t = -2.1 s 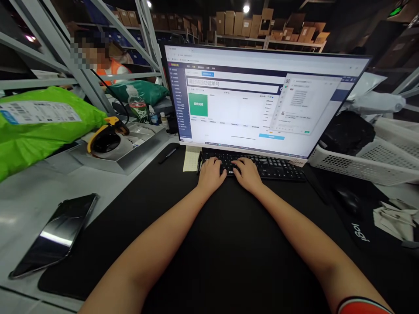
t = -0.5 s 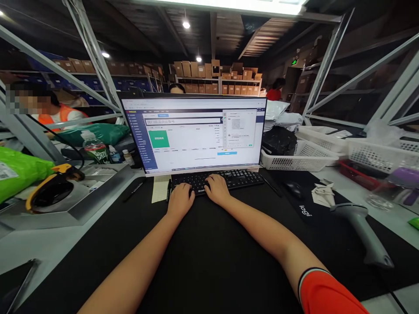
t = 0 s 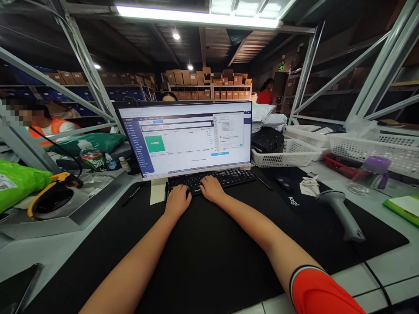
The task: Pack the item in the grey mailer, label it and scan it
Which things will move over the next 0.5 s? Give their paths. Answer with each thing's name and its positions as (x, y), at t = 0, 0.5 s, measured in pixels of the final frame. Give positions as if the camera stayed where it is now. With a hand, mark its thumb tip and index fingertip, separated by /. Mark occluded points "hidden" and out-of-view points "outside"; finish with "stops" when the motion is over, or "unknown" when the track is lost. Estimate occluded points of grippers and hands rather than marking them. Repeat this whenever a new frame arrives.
right hand: (200, 186)/(201, 183) (228, 197)/(226, 197)

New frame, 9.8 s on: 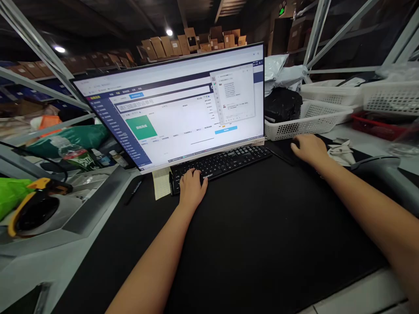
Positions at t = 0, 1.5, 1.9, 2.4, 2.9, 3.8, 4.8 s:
black computer mouse: (299, 146) (306, 154) stops
right hand: (290, 144)/(292, 142) (300, 156)/(296, 148) stops

